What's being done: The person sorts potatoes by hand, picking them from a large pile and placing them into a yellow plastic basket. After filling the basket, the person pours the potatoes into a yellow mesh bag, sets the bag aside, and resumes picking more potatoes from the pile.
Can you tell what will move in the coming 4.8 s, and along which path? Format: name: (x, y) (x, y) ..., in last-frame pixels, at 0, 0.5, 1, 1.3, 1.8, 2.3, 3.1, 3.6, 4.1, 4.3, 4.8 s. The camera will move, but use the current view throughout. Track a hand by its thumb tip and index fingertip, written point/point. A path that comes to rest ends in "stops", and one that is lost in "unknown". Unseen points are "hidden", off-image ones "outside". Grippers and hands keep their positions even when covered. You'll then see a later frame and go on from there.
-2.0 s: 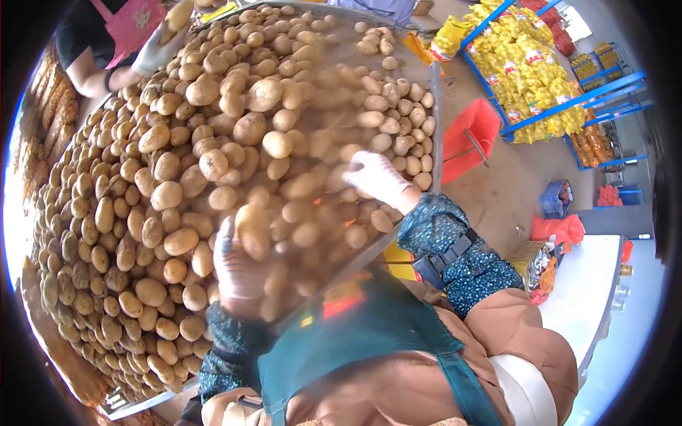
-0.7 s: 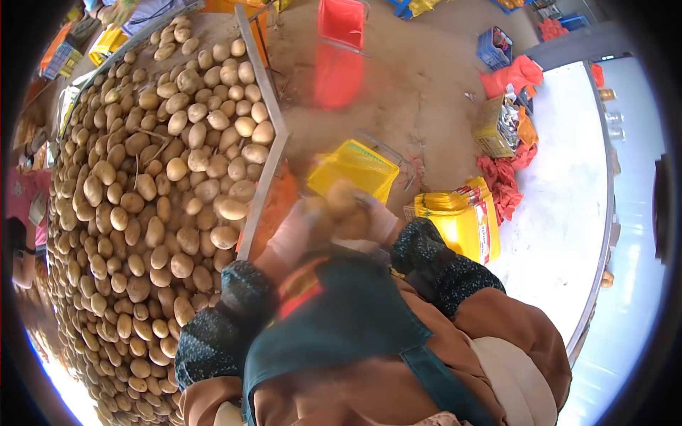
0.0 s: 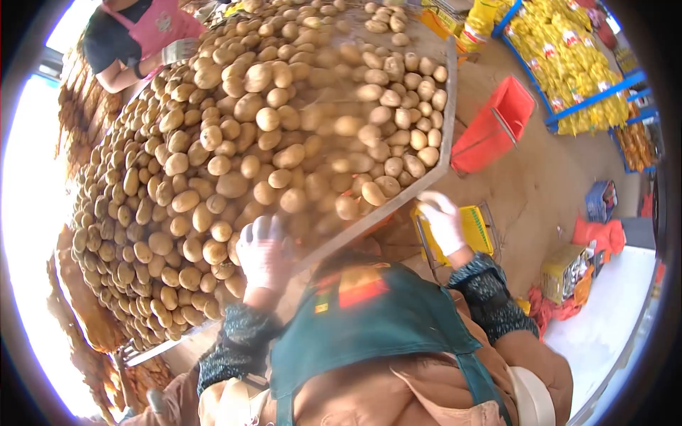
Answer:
handful of potatoes: hidden (243, 228) (240, 230) (238, 232) (308, 215) (444, 250) hidden hidden hidden hidden hidden
handful of potatoes: hidden (286, 152) (286, 203) (285, 204) (344, 225) (464, 266) hidden hidden hidden hidden hidden
pair of potatoes: hidden hidden hidden hidden hidden hidden hidden (391, 193) (395, 178) (341, 198) (288, 225)
left hand: (287, 241)/(279, 219) (234, 230)/(240, 208) (222, 223)/(242, 211) (219, 214)/(248, 213) (294, 195)/(320, 195) (433, 251)/(434, 243) (321, 202)/(318, 174) (318, 205)/(322, 210) (351, 214)/(353, 202) (345, 209)/(337, 189) (267, 209)/(295, 205)
right hand: (421, 206)/(420, 195) (291, 154)/(283, 133) (285, 216)/(296, 188) (282, 216)/(283, 190) (344, 219)/(330, 205) (472, 255)/(455, 247) (384, 192)/(380, 177) (391, 173)/(382, 177) (388, 162)/(385, 165) (367, 178)/(365, 167) (349, 144)/(345, 144)

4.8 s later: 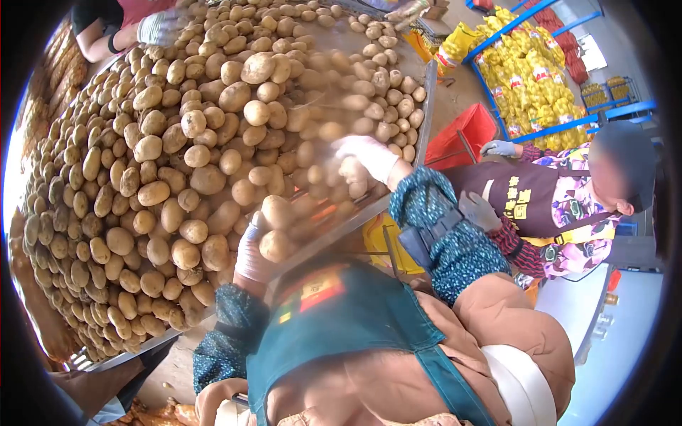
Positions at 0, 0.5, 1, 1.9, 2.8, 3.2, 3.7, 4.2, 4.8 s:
pair of potatoes: (277, 228) (276, 224) (338, 217) hidden hidden hidden hidden hidden hidden
pair of potatoes: (353, 170) (339, 171) (388, 203) hidden hidden hidden hidden hidden hidden
long potato: hidden hidden hidden hidden hidden (289, 172) (301, 186) (367, 211) (450, 252)
pair of potatoes: hidden hidden hidden hidden hidden hidden (214, 211) (338, 218) (428, 239)
left hand: (255, 209)/(284, 207) (257, 205)/(282, 205) (330, 188)/(353, 198) (405, 235)/(400, 234) (197, 253)/(189, 223) (199, 248)/(198, 213) (188, 195)/(211, 188) (328, 198)/(338, 197) (418, 220)/(420, 220)
right hand: (340, 151)/(334, 150) (333, 177)/(335, 162) (410, 182)/(375, 186) (439, 242)/(433, 242) (238, 212)/(228, 205) (317, 170)/(293, 182) (316, 204)/(296, 184) (372, 222)/(347, 206) (467, 256)/(441, 234)

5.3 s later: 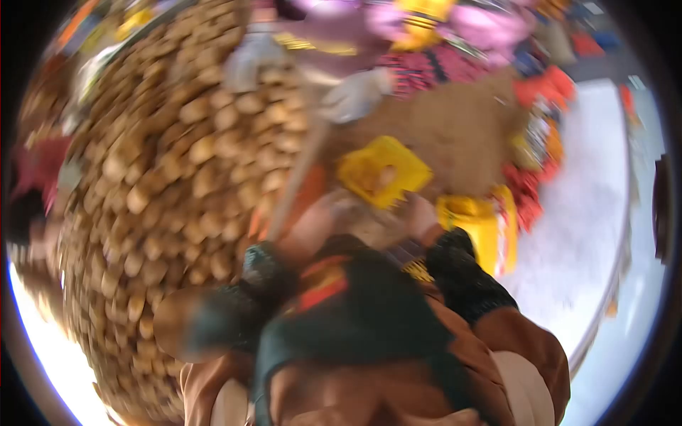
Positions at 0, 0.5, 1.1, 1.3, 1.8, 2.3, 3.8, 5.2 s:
pair of potatoes: hidden hidden (174, 341) (171, 338) (163, 329) (159, 320) (195, 268) hidden
pair of potatoes: hidden hidden hidden (171, 240) (177, 229) (184, 216) (239, 220) hidden
left hand: (344, 209)/(349, 194) (210, 316)/(186, 307) (154, 341)/(157, 331) (168, 317)/(145, 314) (154, 329)/(148, 312) (140, 319)/(144, 299) (172, 256)/(191, 242) (188, 264)/(163, 255)
right hand: (392, 200)/(393, 191) (219, 263)/(209, 250) (166, 260)/(151, 253) (176, 251)/(167, 237) (177, 247)/(166, 239) (178, 211)/(174, 204) (231, 199)/(224, 208) (208, 243)/(194, 232)

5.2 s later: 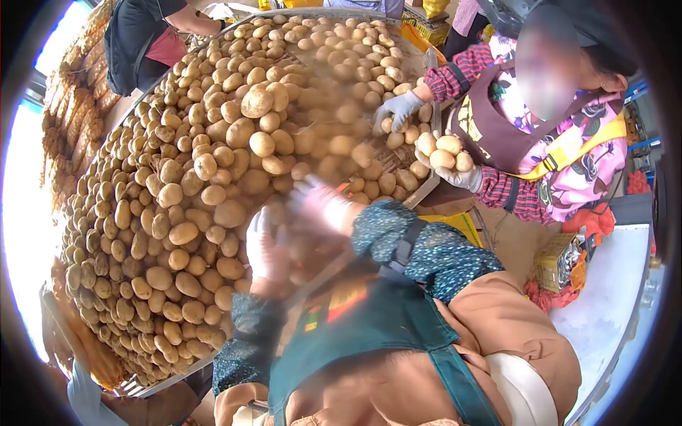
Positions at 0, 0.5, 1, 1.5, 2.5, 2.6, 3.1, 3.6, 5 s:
pair of potatoes: hidden hidden hidden (257, 215) hidden hidden (328, 194) (412, 242) hidden
pair of potatoes: hidden hidden hidden (354, 174) (351, 169) (353, 174) (389, 192) (457, 256) (433, 357)
left hand: (284, 229)/(266, 207) (288, 154)/(287, 133) (294, 167)/(282, 152) (245, 193)/(257, 196) (275, 168)/(274, 161) (278, 171)/(275, 165) (325, 171)/(342, 177) (412, 220)/(422, 229) (407, 247)/(409, 235)
right hand: (307, 223)/(298, 206) (356, 159)/(354, 136) (298, 165)/(295, 143) (345, 162)/(340, 155) (349, 181)/(345, 159) (348, 190)/(352, 159) (385, 205)/(395, 174) (467, 248)/(454, 246) (435, 358)/(433, 355)

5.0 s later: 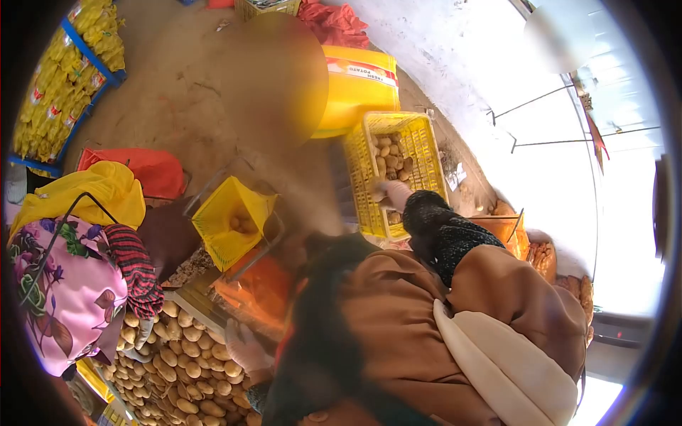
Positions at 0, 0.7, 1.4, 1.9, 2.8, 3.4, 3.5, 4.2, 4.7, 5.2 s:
handful of potatoes: hidden hidden hidden outside (283, 425) (254, 417) (249, 410) (230, 293) hidden hidden
left hand: (242, 326)/(232, 321) (259, 388)/(250, 387) (260, 423)/outside outside outside/(273, 425) outside/(253, 419) (262, 418)/(250, 411) (239, 346)/(232, 330) (293, 408)/(288, 412) (274, 392)/(255, 404)
right hand: (377, 189)/(374, 188) (263, 262)/(265, 258) (232, 394)/(226, 398) (252, 402)/(241, 406) (249, 425)/(240, 420) (232, 419)/(250, 412) (228, 414)/(247, 407) (215, 274)/(222, 275) (215, 318)/(212, 314) (243, 388)/(232, 390)

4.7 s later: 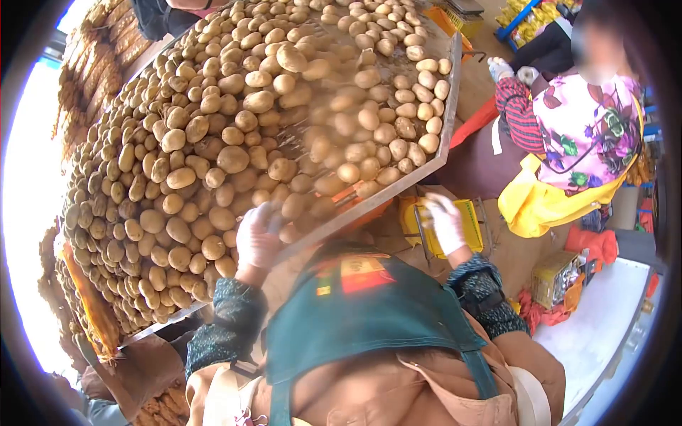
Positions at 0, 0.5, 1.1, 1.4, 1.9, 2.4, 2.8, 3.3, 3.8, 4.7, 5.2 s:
handful of potatoes: hidden hidden hidden hidden hidden (358, 103) (337, 90) (363, 105) (373, 136) (455, 246) hidden
handful of potatoes: hidden hidden hidden hidden hidden hidden (300, 118) (310, 129) (322, 141) (448, 233) hidden
left hand: (281, 219)/(271, 206) (308, 206)/(295, 168) (273, 107)/(262, 83) (303, 99)/(270, 80) (314, 100)/(299, 69) (310, 114)/(324, 92) (280, 107)/(300, 105) (350, 150)/(349, 123) (323, 122)/(345, 126) (446, 213)/(446, 216) (313, 109)/(310, 97)
right hand: (428, 202)/(426, 196) (313, 161)/(312, 143) (318, 104)/(321, 96) (316, 96)/(325, 88) (336, 122)/(339, 101) (367, 101)/(368, 94) (335, 93)/(345, 82) (380, 88)/(354, 106) (386, 161)/(380, 133) (465, 257)/(469, 247) (413, 189)/(411, 182)

